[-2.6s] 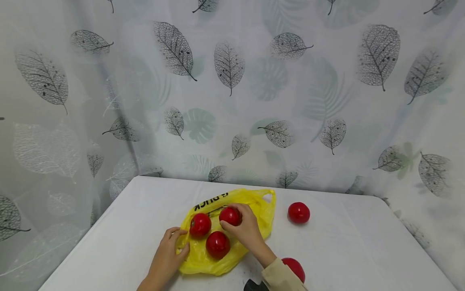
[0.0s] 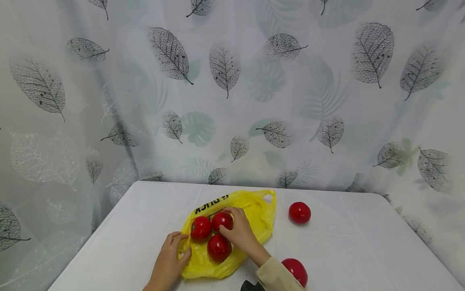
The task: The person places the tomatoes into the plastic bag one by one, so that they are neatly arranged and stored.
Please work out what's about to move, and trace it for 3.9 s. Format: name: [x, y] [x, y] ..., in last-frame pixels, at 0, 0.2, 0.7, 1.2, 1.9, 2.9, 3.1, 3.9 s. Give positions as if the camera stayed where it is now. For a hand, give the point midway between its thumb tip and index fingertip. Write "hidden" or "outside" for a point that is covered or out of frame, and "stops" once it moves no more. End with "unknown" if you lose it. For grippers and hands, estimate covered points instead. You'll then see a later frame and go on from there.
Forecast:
right hand: [224, 219] [226, 219] [229, 220] [235, 222] [253, 229] [272, 243] [275, 246] [284, 261]

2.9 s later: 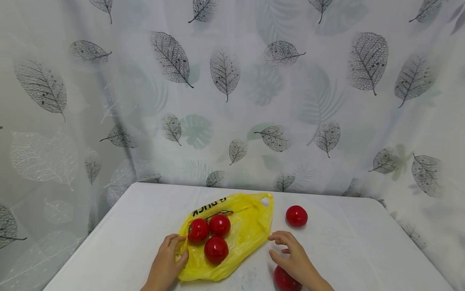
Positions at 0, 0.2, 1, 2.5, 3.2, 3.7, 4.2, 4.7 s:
red tomato: [288, 277] [288, 277] [288, 277] [286, 269] [273, 246] [261, 240] [249, 237] [243, 235]
right hand: [269, 246] [272, 248] [281, 264] [282, 266] [271, 241] [260, 235] [248, 232] [241, 230]

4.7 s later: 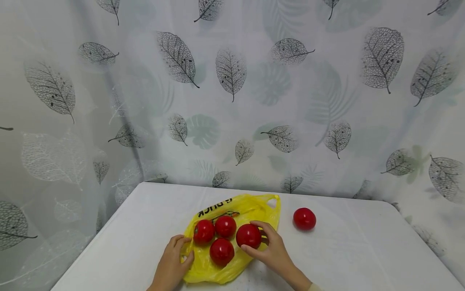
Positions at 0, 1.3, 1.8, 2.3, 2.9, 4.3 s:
right hand: [247, 232] [240, 237] [240, 235] [245, 233] [259, 229] [286, 218]

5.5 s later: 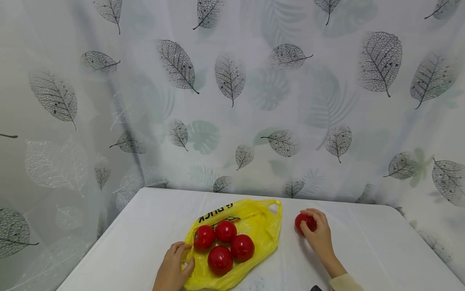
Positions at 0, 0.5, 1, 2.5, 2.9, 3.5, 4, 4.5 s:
red tomato: [306, 224] [306, 224] [306, 224] [301, 218] [297, 217] [287, 216] [279, 215] [268, 218]
right hand: [304, 217] [308, 220] [308, 221] [302, 214] [298, 213] [288, 213] [281, 212] [269, 215]

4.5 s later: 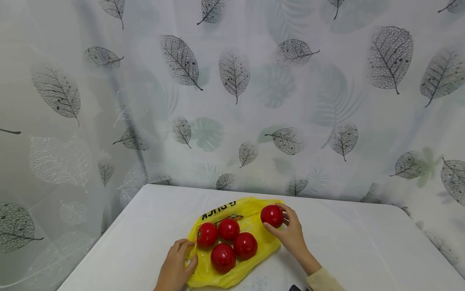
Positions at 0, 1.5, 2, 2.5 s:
red tomato: [272, 217] [258, 223] stops
right hand: [272, 214] [257, 221] [258, 221] [262, 222]

